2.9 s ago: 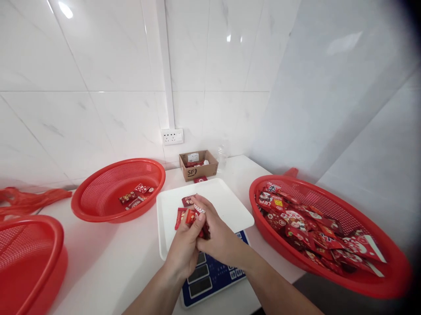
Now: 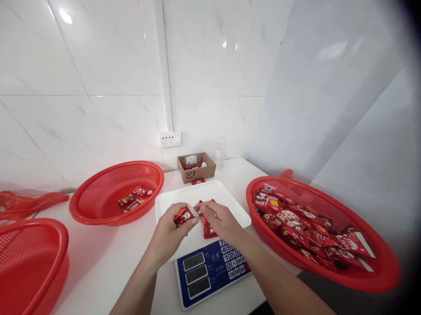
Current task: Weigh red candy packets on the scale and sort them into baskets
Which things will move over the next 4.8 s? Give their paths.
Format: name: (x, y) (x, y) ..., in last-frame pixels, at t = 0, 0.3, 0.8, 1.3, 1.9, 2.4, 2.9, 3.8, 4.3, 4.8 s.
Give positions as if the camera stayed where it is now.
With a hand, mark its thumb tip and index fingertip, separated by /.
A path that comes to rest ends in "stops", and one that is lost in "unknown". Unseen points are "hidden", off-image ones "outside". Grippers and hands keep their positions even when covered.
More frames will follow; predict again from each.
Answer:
red candy packet with checkered ends: (189, 214) (195, 217) (196, 225) (197, 219) hidden hidden hidden hidden hidden hidden
orange-red candy packet: (180, 214) (184, 218) (172, 211) (192, 230) (190, 221) (196, 232) (187, 222) (191, 224) (194, 226) (196, 226)
red candy packet with white label: hidden hidden hidden hidden hidden (244, 314) (234, 278) (222, 233) (220, 223) (219, 219)
left hand: (196, 217)/(193, 211) (197, 219)/(195, 214) (187, 209)/(183, 207) (193, 229)/(200, 225) (194, 220)/(196, 217) (199, 234)/(203, 228) (201, 221)/(196, 219) (207, 233)/(208, 227) (198, 227)/(199, 221) (196, 230)/(200, 221)
right hand: (199, 208)/(192, 211) (204, 208)/(202, 211) (243, 186)/(246, 173) (212, 229)/(202, 227) (218, 218)/(211, 212) (204, 230)/(200, 231) outside/(245, 305) (225, 237)/(222, 227) (224, 222)/(222, 216) (218, 223)/(213, 217)

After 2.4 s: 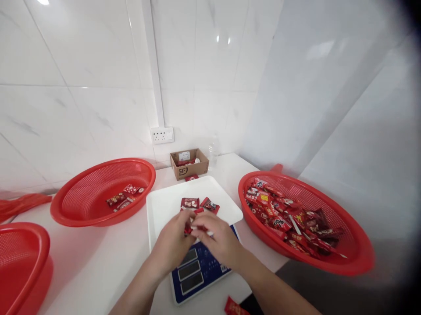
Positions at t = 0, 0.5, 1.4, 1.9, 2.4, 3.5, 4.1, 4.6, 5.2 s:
red candy packet with yellow characters: (202, 219) (202, 219) (202, 219) (202, 219) (202, 219) (202, 219) (195, 218) stops
orange-red candy packet: (189, 228) (178, 219) (184, 221) (186, 222) (188, 223) hidden hidden (182, 223) (181, 223)
red candy packet with white label: (235, 307) (226, 272) (215, 229) (213, 218) (212, 214) (211, 215) (205, 214) stops
left hand: (191, 230)/(195, 224) (193, 217)/(188, 215) (199, 229)/(200, 223) (190, 223)/(192, 218) (189, 227)/(193, 217) (192, 222)/(196, 222) (193, 225)/(199, 216) (180, 221)/(187, 208) (179, 213)/(182, 203)
right hand: (197, 227)/(192, 227) outside/(237, 294) (218, 232)/(215, 222) (217, 217)/(215, 211) (211, 218)/(206, 213) (211, 217)/(204, 211) (219, 214)/(212, 204) (276, 227)/(267, 218) (275, 232)/(258, 225)

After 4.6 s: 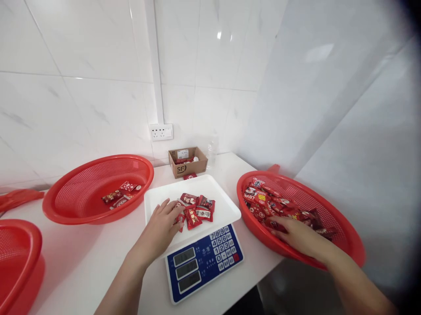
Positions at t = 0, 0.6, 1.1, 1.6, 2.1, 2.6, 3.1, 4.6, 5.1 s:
bright pink-red candy packet: hidden hidden (269, 203) (202, 220) (203, 219) (199, 221) (201, 217) (203, 206) (200, 203)
left hand: (179, 220)/(186, 208) (178, 213)/(181, 202) (183, 215)/(186, 204) (198, 219)/(202, 216) (200, 225)/(199, 214) (198, 223)/(195, 222) (196, 218)/(194, 207) (173, 203)/(172, 202) (180, 223)/(191, 224)
right hand: (273, 228)/(265, 218) (272, 232)/(256, 225) (271, 207)/(265, 197) (208, 229)/(202, 212) (201, 225)/(201, 220) (203, 226)/(199, 224) (210, 227)/(201, 209) (207, 200)/(206, 192) (211, 198)/(201, 192)

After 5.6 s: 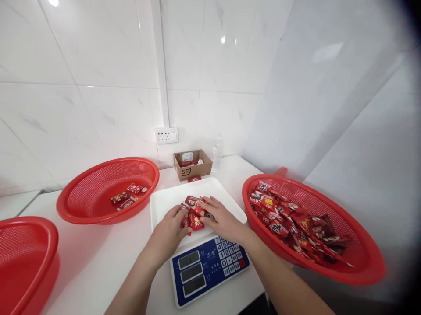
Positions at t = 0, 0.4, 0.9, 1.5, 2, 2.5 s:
left hand: (186, 225)/(190, 210) (193, 230)/(191, 206) (199, 234)/(193, 205) (214, 230)/(204, 201) stops
right hand: (200, 218)/(197, 202) (205, 220)/(200, 202) (217, 213)/(203, 210) (215, 220)/(207, 204) (211, 217)/(204, 200) (211, 223)/(204, 202)

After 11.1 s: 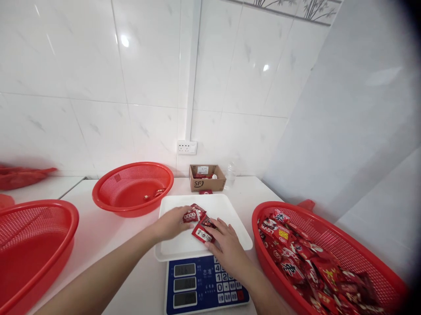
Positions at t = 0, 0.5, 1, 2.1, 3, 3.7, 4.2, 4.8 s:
dark red candy packet with white characters: (199, 210) (199, 210) (200, 210) (145, 196) stops
red candy packet with black lettering: hidden hidden hidden (209, 225) (200, 215) (200, 221) (195, 222) (199, 253)
red candy packet with checkered ends: (190, 216) (162, 184) (135, 187) stops
bright pink-red candy packet: hidden hidden hidden (226, 228) (222, 221) (206, 223) (205, 234) (211, 261)
left hand: (190, 221)/(192, 208) (165, 189)/(169, 181) (196, 214)/(203, 211) (203, 236)/(206, 238) (206, 214)/(203, 215) (215, 224)/(213, 213) (206, 224)/(204, 217) (222, 272)/(211, 257)
right hand: (207, 242)/(203, 227) (207, 242)/(203, 228) (207, 242)/(202, 228) (226, 231)/(219, 217) (221, 219)/(220, 212) (205, 235)/(208, 211) (199, 243)/(205, 213) (216, 240)/(214, 253)

